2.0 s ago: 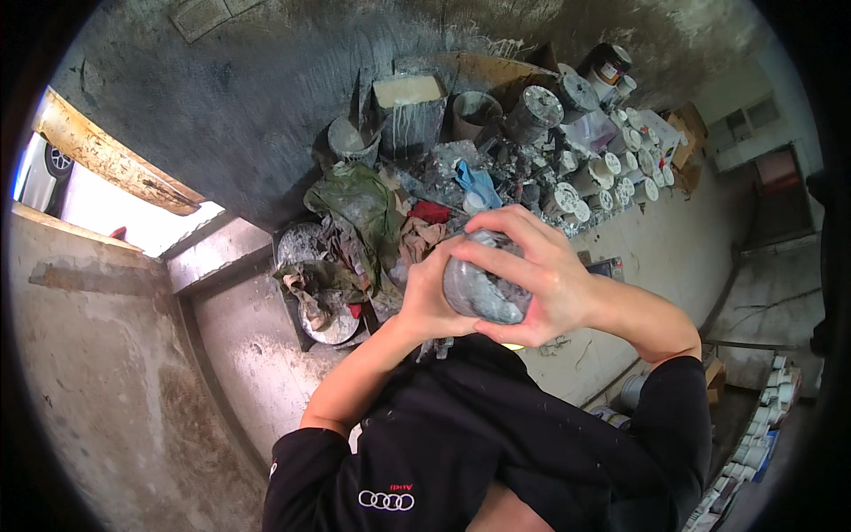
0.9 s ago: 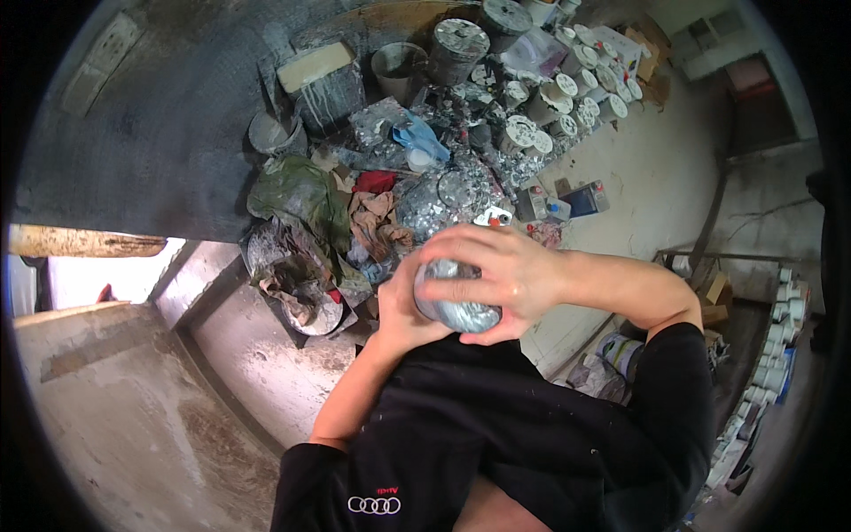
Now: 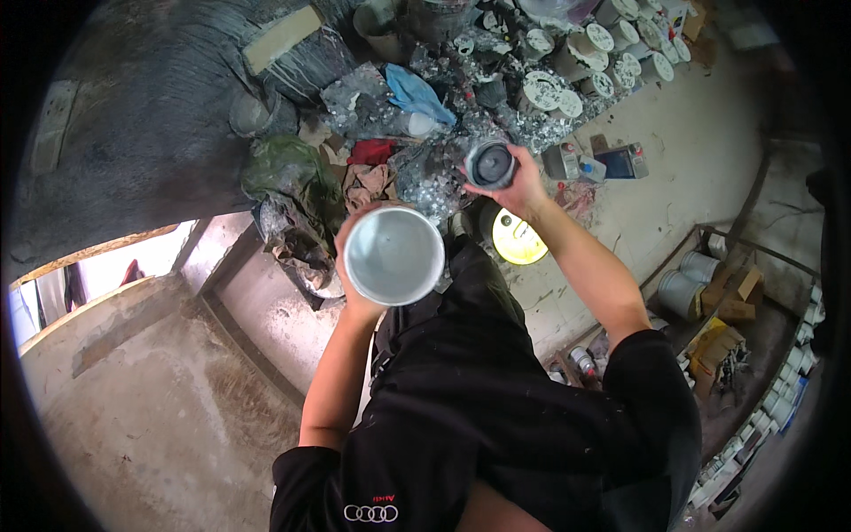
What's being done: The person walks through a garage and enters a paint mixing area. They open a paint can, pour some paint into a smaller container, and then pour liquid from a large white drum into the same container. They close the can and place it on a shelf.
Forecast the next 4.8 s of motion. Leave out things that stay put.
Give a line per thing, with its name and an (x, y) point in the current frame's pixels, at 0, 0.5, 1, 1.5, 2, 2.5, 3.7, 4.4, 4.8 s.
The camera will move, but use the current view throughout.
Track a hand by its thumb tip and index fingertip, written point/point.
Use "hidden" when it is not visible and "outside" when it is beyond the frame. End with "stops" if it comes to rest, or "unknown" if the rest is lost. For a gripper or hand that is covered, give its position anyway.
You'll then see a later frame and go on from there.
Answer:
spray gun with plastic cup: (395, 259) (350, 214) (298, 213) (287, 22) outside outside outside outside (334, 8)
round gray spray cup lid: (491, 165) (467, 151) stops
left hand: (420, 273)/(370, 214) (394, 198)/(354, 181) (353, 217)/(296, 172) (328, 212)/(300, 201) (357, 233)/(335, 216) (355, 233)/(336, 216) (374, 320)/(361, 315) (350, 285)/(334, 273) (393, 180)/(363, 210)
right hand: (508, 142)/(481, 143) (395, 268)/(397, 207) (389, 241)/(374, 212) (333, 101)/(340, 92) (320, 42)/(330, 52) (305, 35)/(319, 42) outside outside (437, 56)/(438, 41)

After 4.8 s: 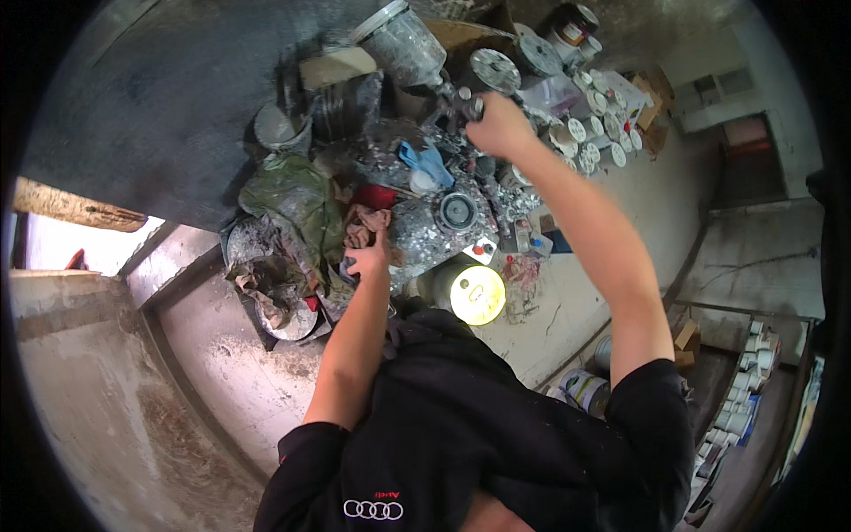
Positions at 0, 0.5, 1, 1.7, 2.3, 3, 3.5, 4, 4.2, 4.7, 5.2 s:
spray gun with plastic cup: (418, 61) (414, 145) (406, 126) stops
tan and pale blue rag bunch: (366, 227) (351, 253) (353, 249) (349, 245) (349, 229) (348, 222) (315, 223) (338, 217) (339, 218) (338, 217) (320, 268)
flat metal stirring stick: (285, 86) (285, 86) (285, 86) (291, 90) (344, 201) (357, 241) (384, 264) (404, 267) (401, 259) (533, 114) (512, 69)
left hand: (380, 228)/(344, 253) (335, 271)/(328, 265) (330, 258)/(337, 249) (337, 250)/(337, 230) (322, 216)/(337, 213) (339, 203)/(354, 195) (300, 196)/(316, 186) (353, 206)/(354, 206) (359, 215)/(352, 213) (329, 219)/(312, 228) (328, 361)/(326, 372)
right hand: (473, 125)/(472, 114) (411, 206)/(416, 187) (386, 217)/(394, 202) (316, 118)/(321, 114) (377, 243)/(384, 243) (359, 243)/(358, 256) (425, 293)/(426, 318) (440, 291)/(456, 304) (439, 286)/(458, 296) (553, 160)/(535, 173) (540, 95)/(521, 103)

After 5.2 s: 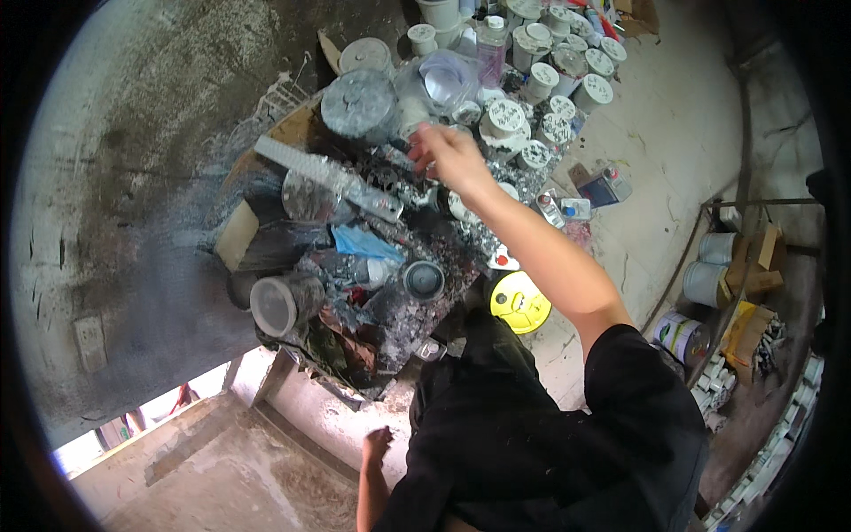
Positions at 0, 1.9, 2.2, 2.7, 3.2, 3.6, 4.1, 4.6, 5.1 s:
white paper cone strainer: (444, 82) (372, 225) (354, 349) (356, 381) (361, 358) (366, 345) (253, 309) stops
stack of white paper cone strainers: (444, 82) (382, 221) (378, 319) (381, 333) (383, 308) (390, 299) (619, 177) (429, 91) (429, 91)
left hand: (385, 424)/(389, 430) (407, 362)/(324, 307) (419, 400)/(313, 310) (419, 430)/(311, 346) (405, 409)/(326, 321) (385, 384)/(326, 301) (229, 321)/(227, 319) (255, 380)/(236, 365) (457, 378)/(451, 370)
right hand: (415, 127)/(408, 144) (427, 277)/(430, 268) (412, 420)/(371, 378) (378, 412)/(367, 391) (387, 395)/(389, 382) (392, 365)/(399, 353) (577, 251)/(598, 238) (519, 215)/(523, 201) (491, 474)/(481, 480)

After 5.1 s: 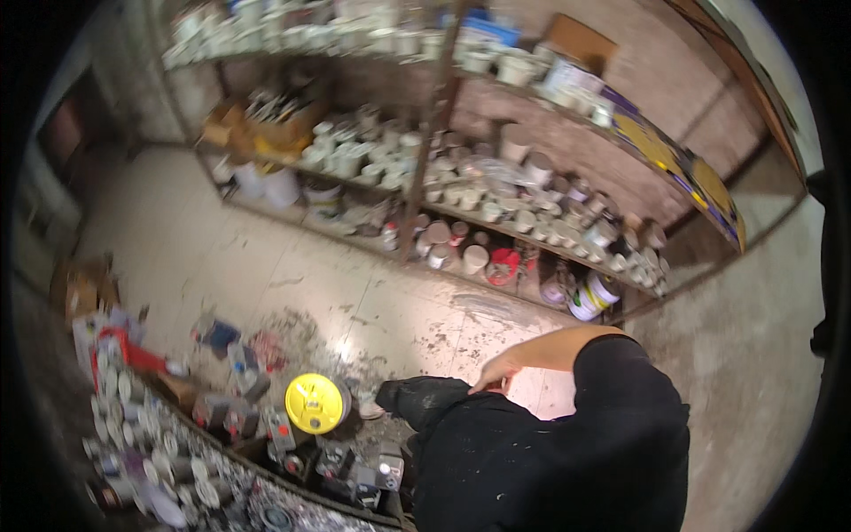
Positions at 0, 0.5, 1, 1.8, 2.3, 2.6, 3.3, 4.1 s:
clear plastic bag: (505, 176) (505, 176) (505, 176) (505, 176) (505, 176) (505, 176) (505, 176) (478, 182)
left hand: (368, 468)/(367, 472) (438, 390)/(431, 397) (492, 375)/(490, 388) (521, 337)/(521, 351) (512, 338)/(511, 352) (503, 351)/(501, 364) (462, 339)/(456, 343) (486, 253)/(472, 254)
right hand: (467, 395)/(483, 398) (545, 352)/(553, 351) (488, 10)/(484, 11) (465, 0)/outside (477, 3)/outside (480, 10)/(477, 2) (530, 190)/(516, 174) (468, 171)/(468, 157)

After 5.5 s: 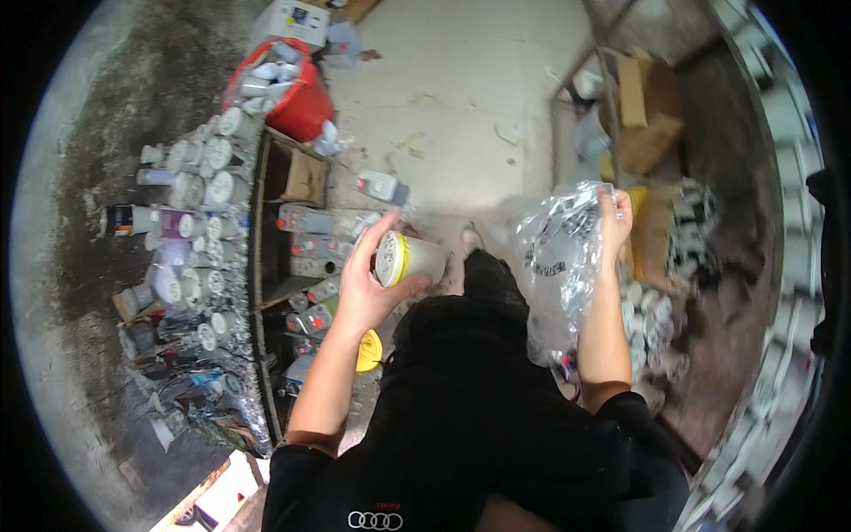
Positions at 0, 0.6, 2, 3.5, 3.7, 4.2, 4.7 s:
clear plastic bag: (561, 259) (327, 23) (148, 34) (132, 42) (155, 14) (139, 30) (137, 35)
small paint cup with labeled white lid: (410, 259) (250, 63) (141, 65) (140, 63) (144, 49) (145, 44) (153, 44)
yellow sealing tape: (402, 259) (251, 68) (146, 75) (147, 72) (147, 60) (150, 50) (153, 43)
left hand: (427, 282)/(392, 219) (210, 80)/(248, 62) (132, 89)/(144, 76) (129, 86)/(144, 79) (123, 71)/(144, 74) (135, 50)/(143, 73) (149, 40)/(151, 72)
right hand: (596, 189)/(598, 187) (264, 73)/(241, 39) (146, 51)/(139, 50) (142, 49)/(135, 47) (146, 41)/(135, 42) (156, 28)/(142, 30) (156, 34)/(146, 35)

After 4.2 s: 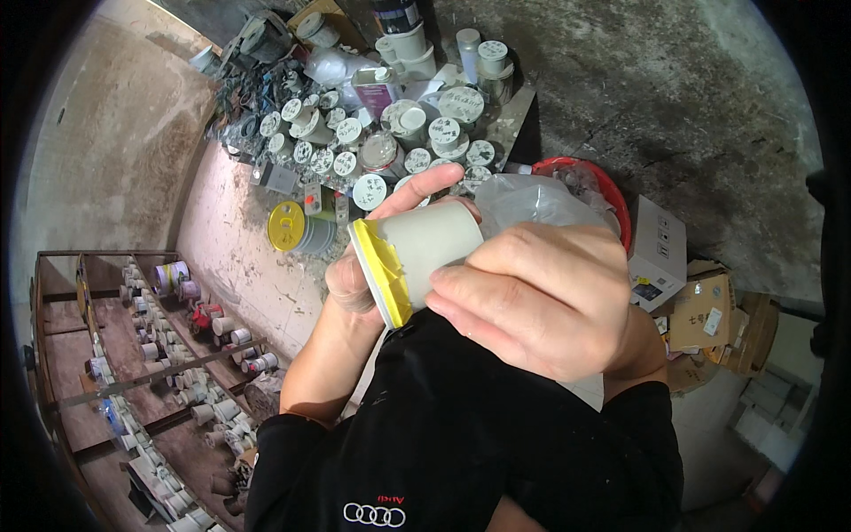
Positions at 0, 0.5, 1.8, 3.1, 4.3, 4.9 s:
clear plastic bag: (545, 206) (558, 179) (547, 219) hidden hidden hidden
small paint cup with labeled white lid: (415, 257) (422, 266) (395, 284) (174, 347) (145, 201) (156, 162)
yellow sealing tape: (383, 273) (426, 267) hidden hidden hidden hidden
left hand: (335, 275)/(455, 167) (404, 280)/(455, 185) (373, 279)/(397, 262) (188, 341)/(179, 335) (153, 204)/(147, 195) (164, 169)/(164, 152)
right hand: (448, 297)/(448, 273) (467, 270)/(461, 257) (517, 224)/(521, 191) (173, 362)/(160, 349) (139, 210)/(142, 197) (150, 172)/(149, 153)

